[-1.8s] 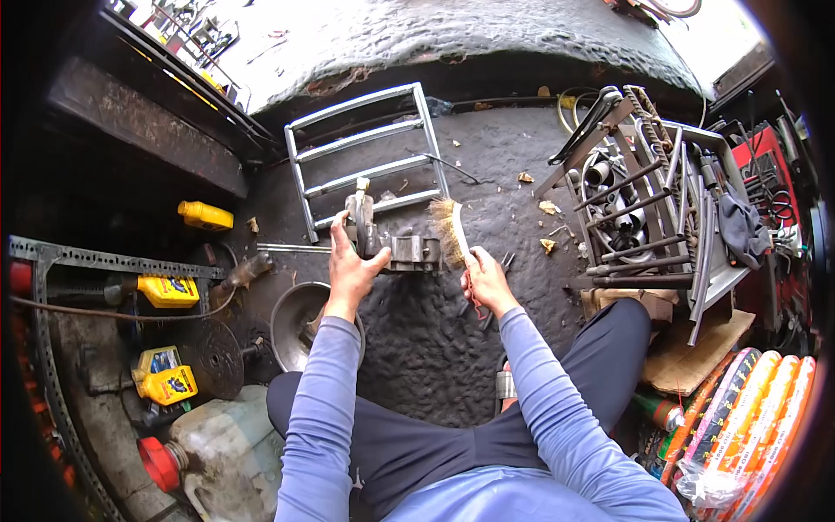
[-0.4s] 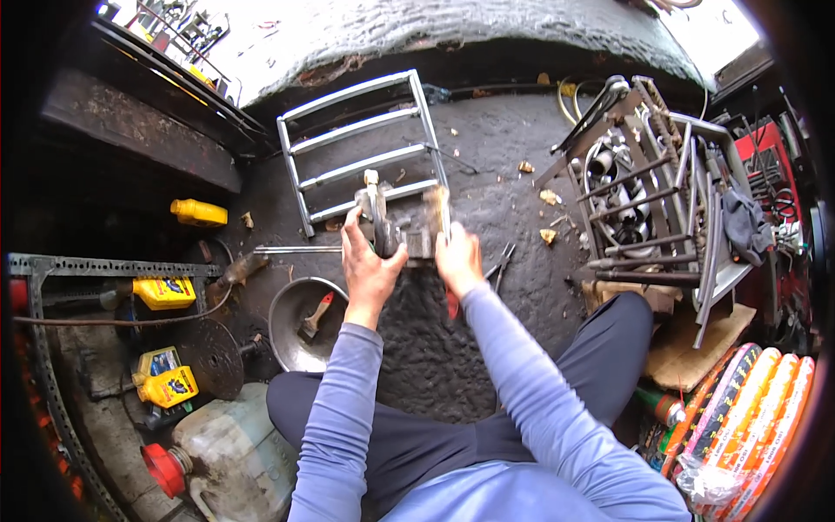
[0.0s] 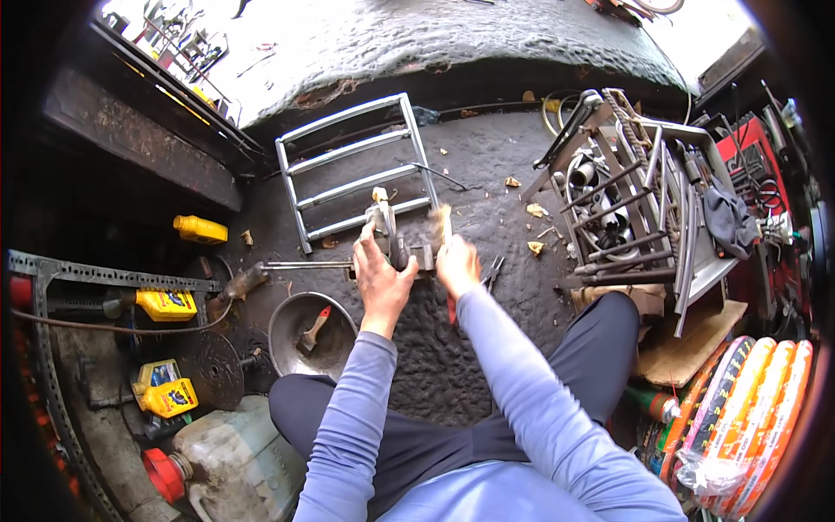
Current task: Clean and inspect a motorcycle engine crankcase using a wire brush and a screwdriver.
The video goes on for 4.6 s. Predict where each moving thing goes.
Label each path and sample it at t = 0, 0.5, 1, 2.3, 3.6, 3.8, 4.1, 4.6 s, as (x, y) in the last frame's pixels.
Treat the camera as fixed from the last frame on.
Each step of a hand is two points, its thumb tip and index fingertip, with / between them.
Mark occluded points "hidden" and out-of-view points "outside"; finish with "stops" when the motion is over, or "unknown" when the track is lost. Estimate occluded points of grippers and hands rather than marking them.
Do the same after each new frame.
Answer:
metal engine crankcase: (398, 248) (408, 243) (409, 238) (406, 232) (387, 241) (385, 242) (388, 240) (392, 237)
red-handled wire brush: (447, 257) (448, 217) (472, 243) (457, 237) (428, 232) (430, 226) (427, 224) (429, 220)
left hand: (415, 260)/(376, 225) (420, 247)/(384, 212) (418, 235)/(383, 198) (416, 231)/(376, 199) (383, 240)/(343, 215) (381, 237)/(341, 213) unknown
right hand: (449, 243)/(453, 246) (442, 211)/(447, 217) (466, 227)/(469, 235) (450, 225)/(451, 234) (422, 229)/(422, 218) (422, 227)/(424, 218) stops

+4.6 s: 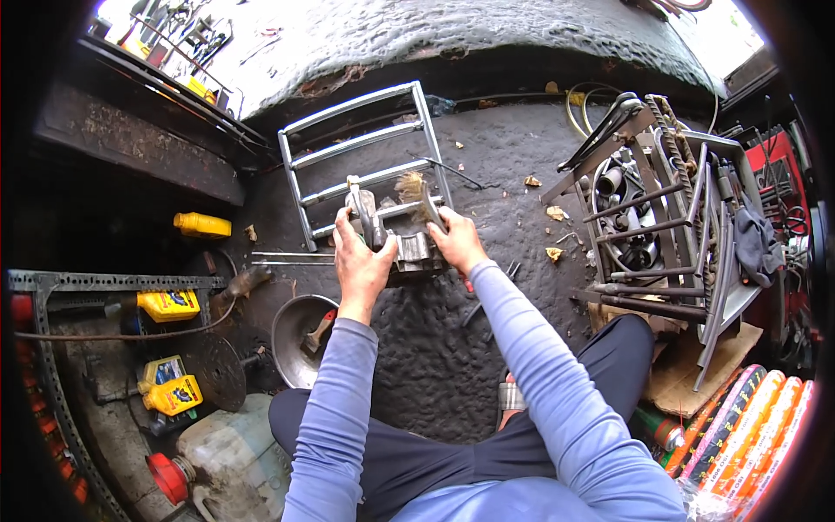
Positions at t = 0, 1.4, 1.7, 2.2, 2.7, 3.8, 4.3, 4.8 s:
metal engine crankcase: (395, 244) (394, 249) (393, 254) (422, 242) (412, 237) stops
red-handled wire brush: (437, 222) (463, 255) (463, 243) (474, 256) stops
left hand: (392, 235)/(348, 207) (390, 240)/(350, 208) (382, 243)/(341, 220) (422, 231)/(374, 202) (416, 225)/(369, 198) (419, 222)/(375, 191) (413, 217)/(369, 188) (410, 214)/(365, 191)
right hand: (435, 227)/(437, 219) (455, 240)/(458, 242) (452, 227)/(457, 232) (467, 244)/(473, 251) stops

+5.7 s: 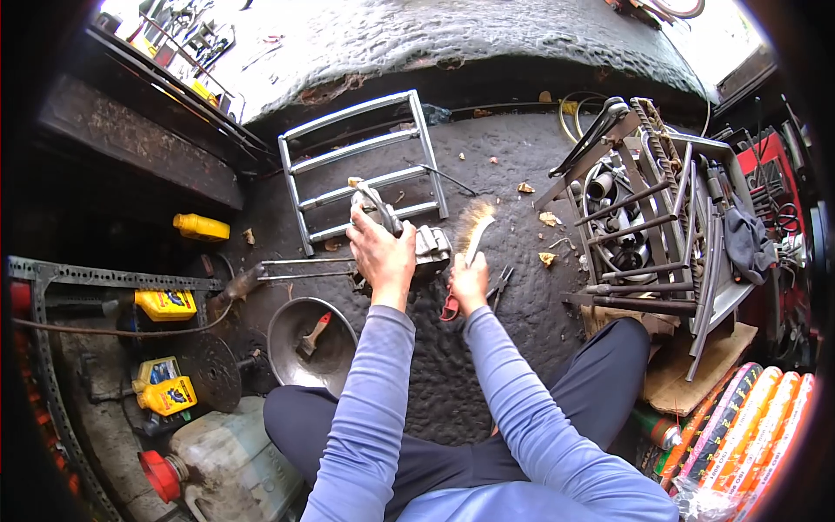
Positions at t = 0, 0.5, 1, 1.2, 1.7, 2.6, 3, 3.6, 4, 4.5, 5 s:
metal engine crankcase: (404, 241) (387, 254) (398, 251) (392, 251) (396, 255) (394, 262) (396, 261) (399, 260) (397, 261) (398, 261) (390, 263)
red-handled wire brush: (466, 256) (537, 257) (557, 265) stops
dark long-nose pliers: (500, 286) (500, 286) (491, 302) (459, 309) (460, 302) (441, 314) (450, 311) (438, 321) (436, 328) (435, 320) (426, 317)
left hand: (409, 226)/(359, 205) (371, 236)/(324, 229) (382, 232)/(336, 223) (377, 231)/(331, 220) (387, 239)/(340, 225) (383, 253)/(336, 240) (393, 246)/(347, 230) (388, 253)/(344, 235) (383, 257)/(338, 240) (374, 263)/(329, 249) (373, 263)/(328, 250)
right hand: (457, 253)/(462, 258) (510, 271)/(529, 273) (486, 314)/(500, 310) (460, 313)/(471, 283) (466, 308)/(472, 278) (448, 323)/(455, 296) (451, 318)/(456, 293) (440, 334)/(438, 301) (436, 325)/(421, 310) (427, 336)/(423, 310) (423, 341)/(423, 310)

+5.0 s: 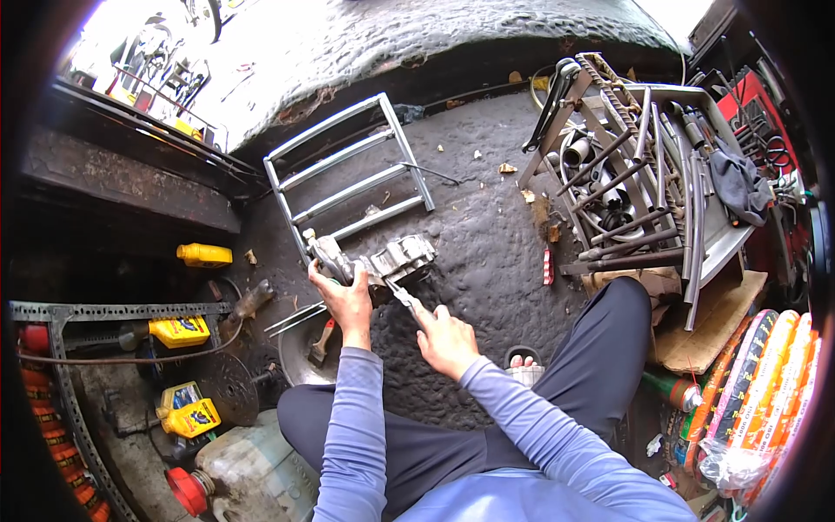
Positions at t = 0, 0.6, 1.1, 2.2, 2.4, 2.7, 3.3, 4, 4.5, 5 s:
metal engine crankcase: (377, 262) (384, 257) (385, 255) (403, 245) (405, 244) (402, 244) (385, 248) (348, 262) stops
dark long-nose pliers: (411, 305) (430, 297) (446, 288) (455, 282) (465, 295) (454, 295) (484, 271) (412, 272) (418, 269) (406, 274)
left hand: (360, 264)/(318, 258) (368, 257)/(322, 248) (368, 254)/(324, 243) (396, 230)/(352, 210) (395, 233)/(352, 212) (391, 232)/(347, 213) (365, 237)/(326, 219) (310, 263)/(289, 243) (309, 261)/(287, 242) (310, 267)/(288, 249)
right hand: (420, 332)/(416, 303) (438, 320)/(441, 289) (447, 306)/(451, 284) (457, 294)/(450, 286) (464, 292)/(452, 290) (454, 302)/(449, 286) (475, 289)/(487, 271) (421, 288)/(422, 269) (423, 285)/(422, 266) (414, 303)/(418, 275)

